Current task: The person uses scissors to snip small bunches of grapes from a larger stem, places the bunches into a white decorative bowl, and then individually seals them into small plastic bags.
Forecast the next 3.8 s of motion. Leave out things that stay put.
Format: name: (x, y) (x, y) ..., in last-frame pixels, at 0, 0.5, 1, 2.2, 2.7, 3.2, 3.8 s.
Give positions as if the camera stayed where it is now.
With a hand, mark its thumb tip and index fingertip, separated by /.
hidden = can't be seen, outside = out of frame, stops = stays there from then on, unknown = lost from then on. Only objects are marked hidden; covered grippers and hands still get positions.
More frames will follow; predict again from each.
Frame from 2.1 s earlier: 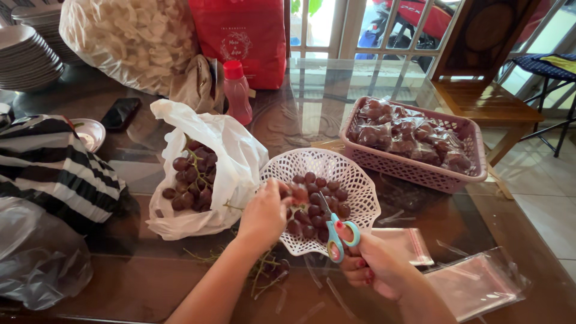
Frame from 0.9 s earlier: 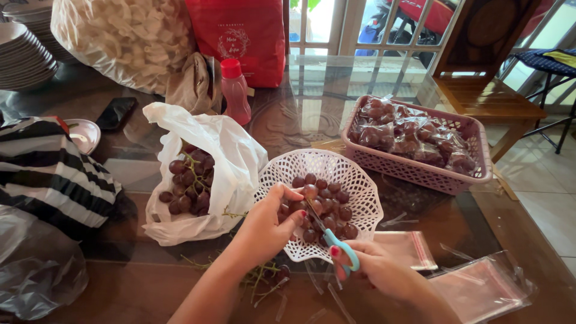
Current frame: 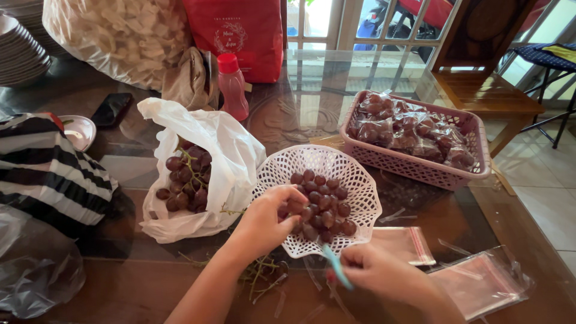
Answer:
teal-handled scissors: (331, 259) (325, 281) (328, 286) stops
small clear plastic bag: (400, 245) (400, 245) (388, 245) (308, 202) (316, 219) stops
left hand: (297, 218)/(300, 202) (322, 240)/(324, 229) (326, 252)/(329, 246) (285, 199)/(291, 202) (311, 240)/(312, 216) (311, 224)/(307, 204) (313, 220)/(310, 199)
right hand: (335, 277)/(340, 282) (342, 289)/(341, 285) (392, 248)/(408, 248) (331, 284)/(357, 280) (342, 214)/(341, 213) (340, 216)/(343, 199) (332, 216)/(333, 203)

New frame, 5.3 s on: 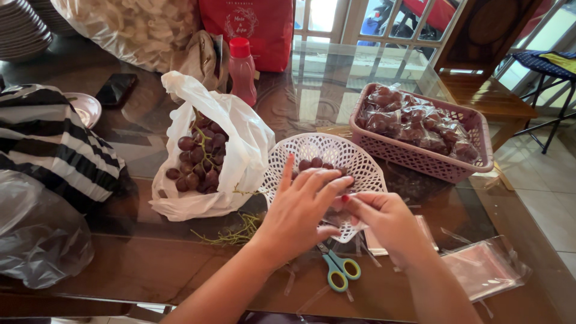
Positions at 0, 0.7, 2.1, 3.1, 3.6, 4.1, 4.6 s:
small clear plastic bag: (340, 209) (337, 194) (302, 177) (318, 198) (320, 204) (319, 211) (314, 208)
handful of red grapes: hidden hidden (344, 169) (341, 182) (328, 201) (319, 215) (312, 214)
left hand: (337, 228)/(346, 178) (331, 209)/(346, 187) (302, 209)/(312, 186) (322, 225)/(345, 201) (322, 219)/(340, 206) (308, 188)/(338, 206) (311, 178)/(341, 185)
right hand: (349, 200)/(336, 202) (345, 208)/(335, 197) (357, 177)/(351, 170) (350, 190)/(339, 175) (332, 194)/(331, 189) (323, 196)/(318, 191) (332, 213)/(321, 204)

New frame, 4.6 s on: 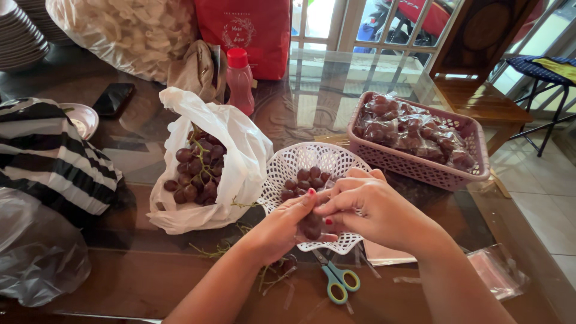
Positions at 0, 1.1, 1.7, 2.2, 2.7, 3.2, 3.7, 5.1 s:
small clear plastic bag: (313, 221) (321, 200) (320, 197) (297, 176) (327, 194) (327, 193) (324, 199) (327, 189)
handful of red grapes: (311, 226) (313, 207) (311, 207) (287, 191) hidden hidden hidden hidden
handful of red grapes: hidden hidden hidden (336, 211) (389, 176) (386, 181) (375, 196) (370, 214)
left hand: (309, 190)/(340, 196) (320, 210)/(329, 188) (309, 194)/(319, 187) (282, 180)/(285, 169) (306, 202)/(314, 189) (306, 196)/(316, 186) (310, 198)/(319, 186) (324, 203)/(325, 179)
right hand: (331, 226)/(320, 216) (336, 192)/(337, 193) (338, 192)/(334, 182) (331, 221)/(328, 206) (368, 190)/(364, 168) (366, 186)/(364, 169) (348, 205)/(349, 190) (350, 182)/(327, 199)

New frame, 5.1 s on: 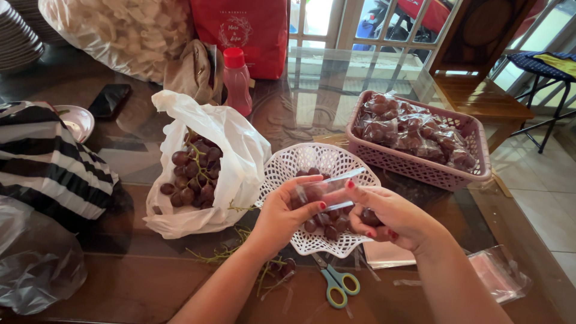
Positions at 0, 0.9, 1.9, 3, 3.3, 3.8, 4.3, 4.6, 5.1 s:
small clear plastic bag: (326, 192) (318, 189) (323, 203) (325, 199) (322, 197) (314, 196) (308, 192) (312, 198) (319, 202)
handful of red grapes: (370, 217) (382, 188) (342, 200) (315, 200) hidden hidden hidden hidden hidden
left hand: (323, 206)/(324, 181) (311, 197)/(315, 181) (316, 206)/(325, 190) (311, 204)/(320, 184) (316, 207)/(321, 185) (307, 202)/(315, 184) (293, 198)/(298, 183) (299, 203)/(305, 187) (310, 205)/(319, 191)
right hand: (349, 185)/(327, 201) (383, 176)/(356, 171) (345, 205)/(346, 190) (351, 210)/(339, 201) (330, 216)/(332, 200) (337, 192)/(333, 192) (339, 227)/(344, 216) (350, 204)/(351, 187) (335, 194)/(328, 190)

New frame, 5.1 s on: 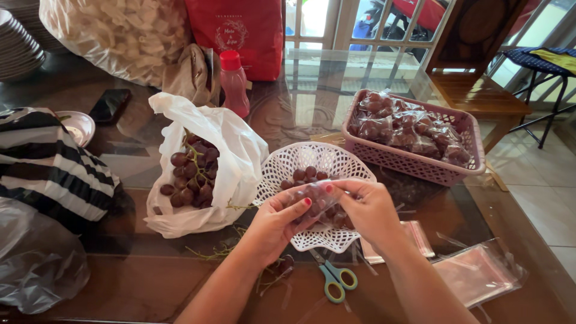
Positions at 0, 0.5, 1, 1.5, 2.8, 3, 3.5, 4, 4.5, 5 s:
small clear plastic bag: (315, 200) (321, 198) (342, 210) (343, 214) (330, 208) (318, 198) (346, 206) (338, 225) (342, 238) (343, 230)
left hand: (306, 202)/(314, 189) (313, 203)/(313, 184) (308, 193)/(310, 178) (323, 193)/(332, 186) (317, 193)/(325, 188) (299, 182)/(307, 175) (318, 186)/(313, 170) (319, 201)/(328, 197) (325, 216)/(324, 215) (320, 207)/(318, 211)
right hand: (330, 191)/(323, 187) (340, 188)/(332, 183) (365, 187)/(358, 187) (366, 188)/(353, 194) (404, 165)/(400, 166) (395, 188)/(391, 176) (333, 215)/(333, 201) (351, 210)/(344, 198) (364, 209)/(354, 206) (357, 210)/(350, 212)

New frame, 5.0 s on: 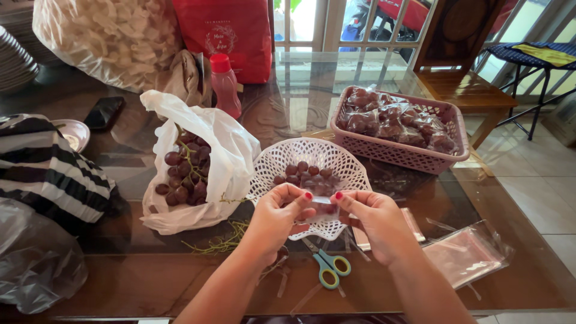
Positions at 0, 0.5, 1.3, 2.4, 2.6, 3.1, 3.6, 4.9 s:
small clear plastic bag: (322, 205) (323, 192) (326, 198) (435, 105) (429, 110) (437, 127) stops
small clear plastic bag: (409, 225) (409, 225) (409, 225) (409, 225) (409, 225) (409, 225) (371, 224) (323, 219)
left hand: (308, 196)/(306, 200) (308, 200)/(307, 210) (315, 207)/(311, 221) (357, 146)/(358, 144) (364, 142)/(364, 140) (348, 159)/(348, 155) (326, 209)/(325, 205) (296, 204)/(311, 200)
right hand: (344, 198)/(337, 201) (349, 196)/(354, 202) (345, 198)/(355, 191) (440, 117)/(451, 118) (434, 113)/(433, 116) (407, 133)/(453, 116) (365, 229)/(381, 227) (348, 195)/(320, 195)

